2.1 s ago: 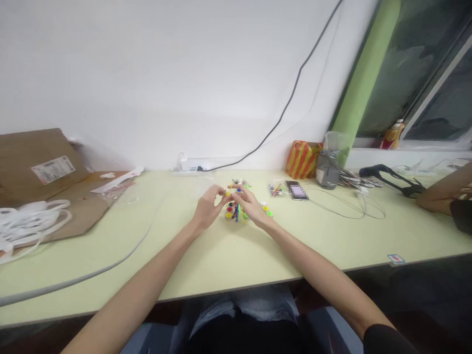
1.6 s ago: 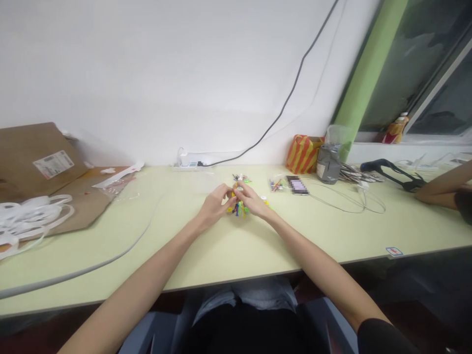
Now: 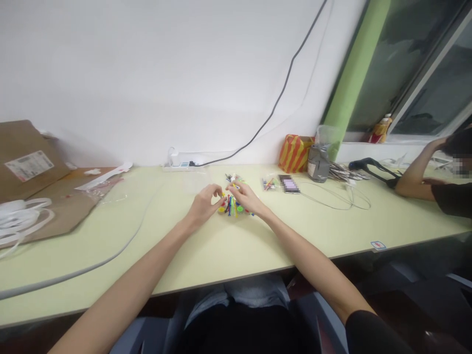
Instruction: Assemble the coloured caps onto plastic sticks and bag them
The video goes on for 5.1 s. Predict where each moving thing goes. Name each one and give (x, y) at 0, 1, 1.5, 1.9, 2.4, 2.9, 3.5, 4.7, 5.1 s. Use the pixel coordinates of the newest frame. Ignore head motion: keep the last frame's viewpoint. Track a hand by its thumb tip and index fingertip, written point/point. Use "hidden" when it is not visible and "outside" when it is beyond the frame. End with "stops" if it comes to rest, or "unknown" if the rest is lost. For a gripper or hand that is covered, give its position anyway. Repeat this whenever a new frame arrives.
yellow round cap: (223, 194) (225, 195) (245, 194) (266, 193) (264, 193) (263, 198) stops
yellow plastic stick: (232, 185) (253, 188) (254, 198) (256, 205) stops
left hand: (225, 198)/(222, 195) (230, 200)/(226, 191) (235, 205)/(229, 196) (225, 196)/(227, 185) stops
right hand: (229, 187)/(228, 191) (248, 188)/(249, 193) (236, 198)/(236, 200) (268, 195)/(267, 194) (264, 196)/(263, 196) (272, 194)/(268, 192) (275, 203)/(275, 204) (270, 202)/(273, 205) (271, 199)/(272, 202)

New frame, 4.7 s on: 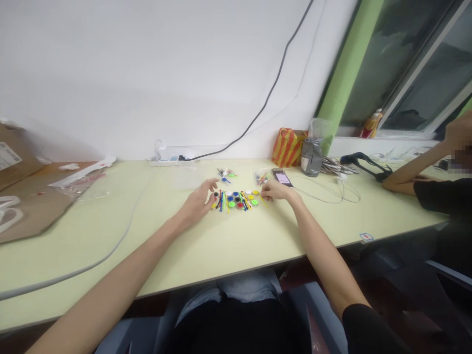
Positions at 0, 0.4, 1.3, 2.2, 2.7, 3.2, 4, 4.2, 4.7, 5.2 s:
blue round cap: (224, 179) (224, 179) (215, 177) (217, 193) (212, 194) (217, 196) (218, 197) (218, 196) (222, 197) (227, 200)
blue plastic stick: (228, 181) (228, 181) (216, 178) (216, 186) (265, 194) (264, 200) stops
left hand: (213, 195)/(220, 181) (213, 195)/(220, 182) (206, 193)/(213, 181) (221, 198)/(220, 201) (218, 196)/(215, 197) (223, 199)/(218, 199) (223, 200)/(219, 199) (223, 200)/(220, 199) (227, 202)/(224, 196) (233, 208)/(227, 201)
right hand: (262, 197)/(265, 200) (263, 195)/(265, 197) (221, 180)/(221, 180) (218, 193)/(223, 195) (258, 188)/(265, 192) (263, 198)/(268, 198) (267, 199)/(270, 200) (266, 199)/(270, 201) (247, 190)/(248, 193) (230, 200)/(230, 199)

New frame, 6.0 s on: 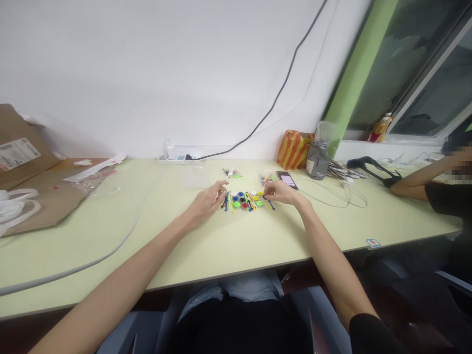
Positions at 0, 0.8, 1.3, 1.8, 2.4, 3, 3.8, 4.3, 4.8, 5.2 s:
white round cap: (230, 173) (230, 173) (230, 173) (227, 174) (217, 177) (229, 193) (218, 188) (223, 192) (224, 193) (228, 197)
white plastic stick: hidden hidden hidden (228, 173) (217, 174) (231, 187) (259, 180) (270, 195) (274, 205) (274, 205)
left hand: (225, 194)/(229, 185) (226, 195)/(230, 185) (225, 196)/(230, 186) (217, 195)/(223, 184) (218, 190)/(220, 181) (228, 196)/(229, 192) (220, 189)/(220, 189) (225, 196)/(224, 191) (226, 198)/(224, 193) (233, 203)/(226, 199)
right hand: (267, 198)/(265, 198) (266, 198)/(262, 197) (260, 183)/(253, 179) (230, 177)/(229, 179) (220, 181)/(222, 180) (229, 194)/(232, 194) (255, 182)/(258, 186) (265, 197)/(269, 198) unknown

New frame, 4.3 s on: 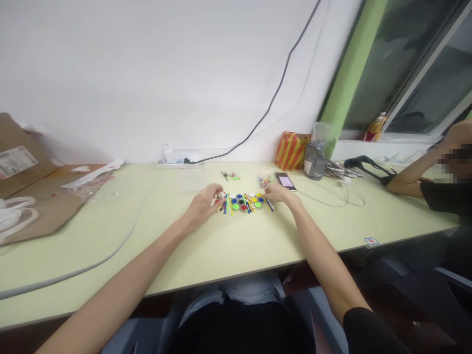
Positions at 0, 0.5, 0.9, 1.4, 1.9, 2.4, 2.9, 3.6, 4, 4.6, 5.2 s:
white round cap: (221, 195) (222, 196) (227, 200) (229, 199) (265, 195) (265, 200) (266, 201) stops
white plastic stick: (268, 197) (272, 207) stops
left hand: (223, 199)/(222, 194) (225, 201)/(223, 196) (232, 206)/(225, 202) (233, 205)/(227, 200) (223, 197)/(226, 191) (223, 197)/(226, 191) (223, 197)/(227, 191) (224, 197)/(227, 191) (223, 197)/(227, 191) (222, 198)/(226, 191) (217, 198)/(223, 192)

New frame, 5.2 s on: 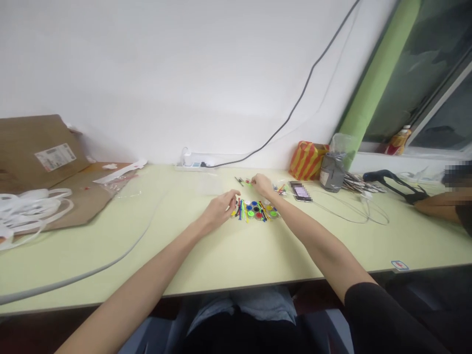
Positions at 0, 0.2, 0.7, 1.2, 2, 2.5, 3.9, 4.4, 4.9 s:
green round cap: (249, 181) (251, 180) (241, 197) (243, 202) (240, 200) (242, 202) (245, 207) (290, 203) (286, 205)
green plastic stick: (254, 183) (253, 182) (248, 201) (248, 200) (279, 192) (286, 210) hidden (285, 211) (285, 211)
left hand: (235, 202)/(241, 197) (238, 202)/(242, 199) (242, 202)/(241, 202) (243, 207)/(242, 206) (240, 204)/(241, 200) (243, 207)/(243, 202) (250, 214)/(243, 207) (241, 203)/(245, 194) (241, 203)/(246, 194)
right hand: (254, 184)/(252, 185) (250, 181)/(249, 183) (246, 196)/(243, 197) (244, 200)/(248, 203) (277, 192)/(280, 197) (282, 205)/(285, 209) (246, 208)/(245, 207) (292, 204)/(290, 205) (289, 203)/(287, 202)

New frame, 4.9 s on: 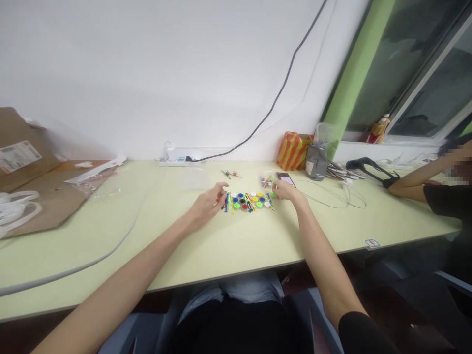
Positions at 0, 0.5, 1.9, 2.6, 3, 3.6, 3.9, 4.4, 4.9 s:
red round cap: (235, 174) (235, 174) (229, 195) (230, 195) (221, 197) (225, 197) (224, 197) (225, 201) (226, 200)
red plastic stick: (239, 176) (239, 176) (231, 186) (232, 190) (262, 177) (269, 194) (271, 201) (268, 205) (268, 205)
left hand: (225, 197)/(230, 188) (224, 197)/(229, 188) (231, 201)/(232, 198) (230, 202)/(229, 204) (225, 196)/(224, 197) (228, 202)/(230, 199) (229, 203)/(227, 199) (233, 209)/(226, 203) (228, 208)/(227, 205)
right hand: (275, 194)/(273, 193) (265, 182)/(262, 180) (231, 191)/(233, 193) (230, 195)/(233, 198) (260, 177)/(264, 186) unknown

